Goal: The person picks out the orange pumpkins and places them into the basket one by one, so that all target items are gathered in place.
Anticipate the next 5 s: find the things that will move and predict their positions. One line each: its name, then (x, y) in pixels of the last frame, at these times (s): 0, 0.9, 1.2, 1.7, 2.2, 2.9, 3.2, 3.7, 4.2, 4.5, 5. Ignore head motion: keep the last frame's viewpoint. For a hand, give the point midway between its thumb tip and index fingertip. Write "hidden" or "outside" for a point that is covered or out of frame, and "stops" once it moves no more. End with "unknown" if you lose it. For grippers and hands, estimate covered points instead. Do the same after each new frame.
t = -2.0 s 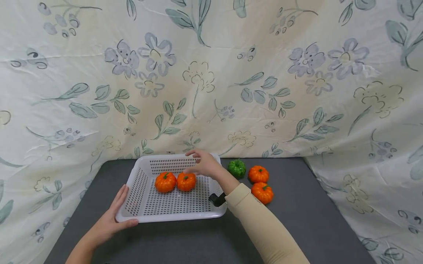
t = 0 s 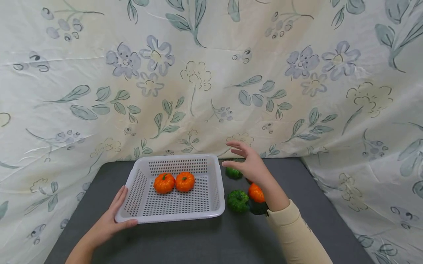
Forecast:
orange pumpkin: (257, 193) (257, 193) (257, 193) (257, 193) (259, 192) (260, 192) (260, 188) (257, 182) (253, 176) (248, 175) (238, 177)
right hand: (226, 153) (253, 162) (259, 169) (263, 180) (261, 190) (262, 192) (263, 187) (261, 181) (256, 177) (251, 176) (241, 177)

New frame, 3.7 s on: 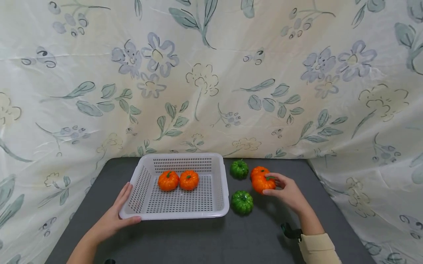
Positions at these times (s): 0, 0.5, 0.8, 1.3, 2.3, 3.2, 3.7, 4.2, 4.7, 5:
orange pumpkin: (263, 184) (259, 178) (254, 177) (244, 178) (231, 183) (217, 186) (209, 187) (199, 188) (189, 190) (184, 191)
right hand: (266, 183) (261, 179) (256, 177) (246, 178) (232, 183) (219, 187) (209, 189) (198, 190) (187, 191) (182, 192)

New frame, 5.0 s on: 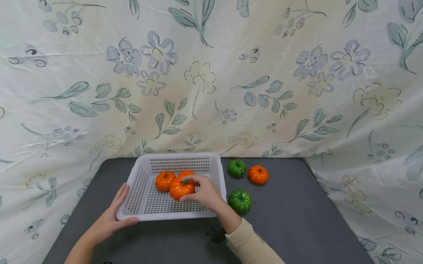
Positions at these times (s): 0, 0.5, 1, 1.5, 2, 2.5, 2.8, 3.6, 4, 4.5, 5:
orange pumpkin: (182, 190) (173, 192) (166, 196) (163, 199) (161, 204) stops
right hand: (180, 191) (170, 193) (162, 198) (161, 202) (160, 207) (162, 205) (161, 201) (168, 193) (181, 187) (199, 179) (216, 175)

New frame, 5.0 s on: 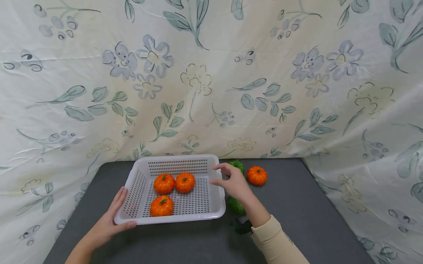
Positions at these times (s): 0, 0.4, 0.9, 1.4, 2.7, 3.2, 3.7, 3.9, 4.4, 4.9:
right hand: (214, 175) (227, 172) (240, 169) (251, 167) (260, 170) (258, 172) (257, 174) (257, 174) (255, 172) (253, 171)

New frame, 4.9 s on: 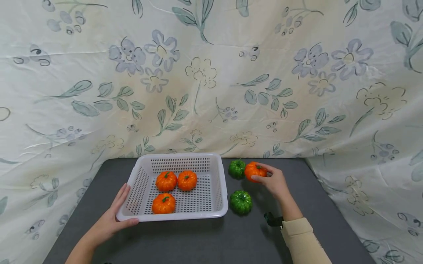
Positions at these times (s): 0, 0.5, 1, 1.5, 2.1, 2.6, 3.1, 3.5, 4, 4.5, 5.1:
orange pumpkin: (255, 172) (250, 172) (243, 171) (234, 173) (224, 176) (213, 181) (202, 185) (195, 187) (190, 190) (188, 193) (186, 198)
right hand: (256, 170) (251, 170) (244, 169) (236, 172) (223, 176) (213, 180) (200, 184) (193, 186) (187, 190) (186, 196) (185, 200)

